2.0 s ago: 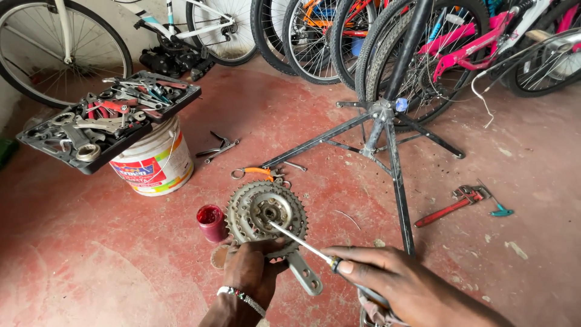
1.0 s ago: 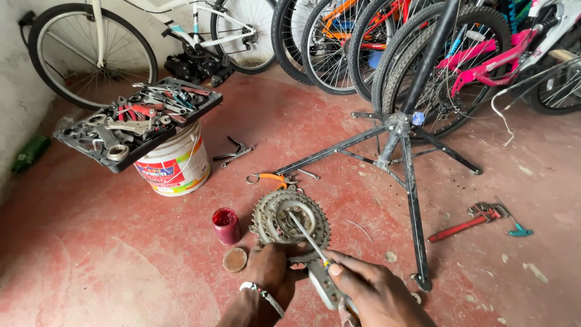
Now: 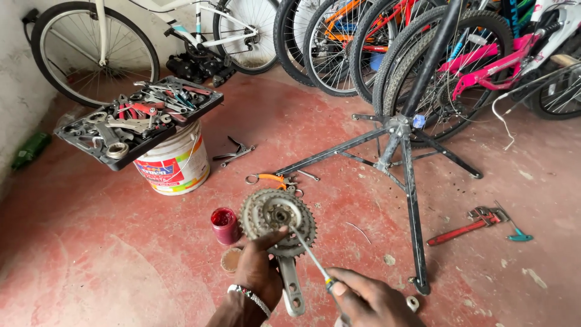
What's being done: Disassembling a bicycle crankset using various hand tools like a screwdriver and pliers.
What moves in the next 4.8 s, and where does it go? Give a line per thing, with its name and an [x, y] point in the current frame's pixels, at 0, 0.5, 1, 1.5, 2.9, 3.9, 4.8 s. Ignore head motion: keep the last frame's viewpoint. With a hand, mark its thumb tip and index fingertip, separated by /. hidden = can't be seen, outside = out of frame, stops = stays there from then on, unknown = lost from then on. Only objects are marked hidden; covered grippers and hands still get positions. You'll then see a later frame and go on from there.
metal crankset with chainrings: [279, 225] [281, 227] [286, 240] [280, 240] [282, 224] [290, 229] [292, 233]
screwdriver with black and yellow handle: [327, 278] [320, 270] [328, 267] [338, 278] [308, 282] [323, 267] [317, 275]
dirty whitish rag: [341, 322] [330, 322] [363, 326] outside hidden [329, 322] outside
left hand: [280, 233]/[282, 226] [287, 243]/[290, 235] [286, 255]/[289, 245] [275, 251]/[271, 240] [291, 240]/[285, 227] [291, 243]/[290, 231] [297, 249]/[292, 232]
right hand: [342, 292]/[332, 278] [330, 287]/[319, 266] [343, 277]/[325, 269] [349, 289]/[337, 273] [311, 290]/[308, 264] [339, 291]/[326, 271] [320, 282]/[321, 269]

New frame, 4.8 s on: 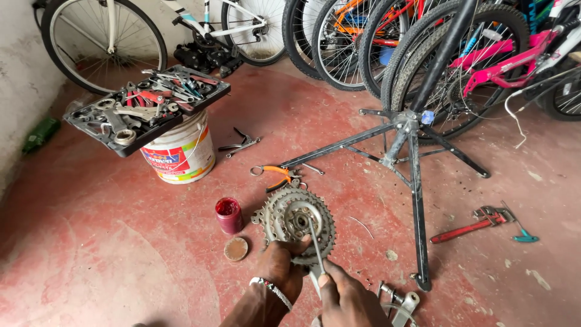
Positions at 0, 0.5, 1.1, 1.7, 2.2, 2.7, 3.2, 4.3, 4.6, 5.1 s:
metal crankset with chainrings: [299, 228] [303, 226] [298, 222] [295, 218] [299, 224] [305, 229] [301, 235] [308, 243] [301, 241] [303, 245]
screwdriver with black and yellow handle: [322, 271] [326, 268] [324, 268] [318, 268] [323, 276] [322, 269] [328, 280] [325, 278] [322, 282] [324, 282]
dirty whitish rag: [316, 322] [318, 323] [316, 324] [311, 323] [319, 326] outside hidden hidden hidden hidden
left hand: [304, 244]/[299, 227] [305, 240]/[299, 225] [301, 238]/[295, 219] [298, 229]/[293, 211] [262, 213]/[291, 208] [259, 209]/[286, 208] [260, 207]/[281, 212] [274, 207]/[280, 226] [275, 209]/[277, 229] [279, 212]/[280, 232]
right hand: [326, 278]/[326, 265] [329, 279]/[329, 264] [330, 278]/[323, 277] [321, 281]/[316, 273] [330, 287]/[323, 263] [323, 283]/[317, 265] [331, 280]/[323, 262] [331, 297]/[322, 282] [342, 295]/[330, 279] [338, 291]/[328, 283]

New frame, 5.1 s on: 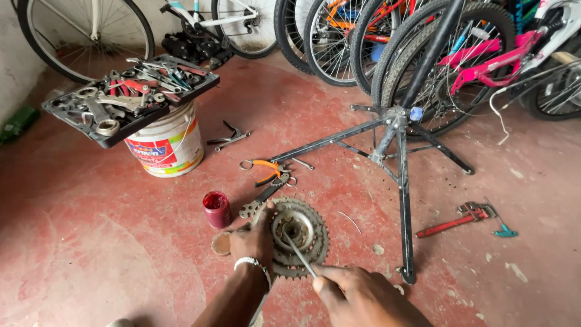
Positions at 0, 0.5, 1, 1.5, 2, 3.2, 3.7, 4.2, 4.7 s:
metal crankset with chainrings: [293, 238] [292, 236] [293, 240] [295, 234] [298, 223] [292, 195] [296, 201] [334, 222] [340, 238]
screwdriver with black and yellow handle: [314, 275] [318, 272] [314, 277] [321, 269] [324, 269] [355, 240] [373, 223] [296, 237] [299, 238]
dirty whitish rag: hidden hidden hidden hidden hidden [379, 287] [386, 266] [351, 245] [353, 226]
left hand: [270, 205]/[270, 225] [277, 206]/[272, 222] [281, 206]/[272, 226] [280, 205]/[273, 227] [268, 201]/[275, 209] [261, 183]/[273, 187] [263, 183]/[281, 184] [298, 210]/[313, 212] [314, 214]/[328, 214]
right hand: [328, 284]/[318, 276] [322, 294]/[316, 265] [326, 295]/[322, 270] [322, 290]/[315, 272] [333, 278]/[327, 260] [355, 258]/[350, 243] [369, 241]/[375, 229] [335, 254]/[334, 233] [363, 248]/[352, 225]

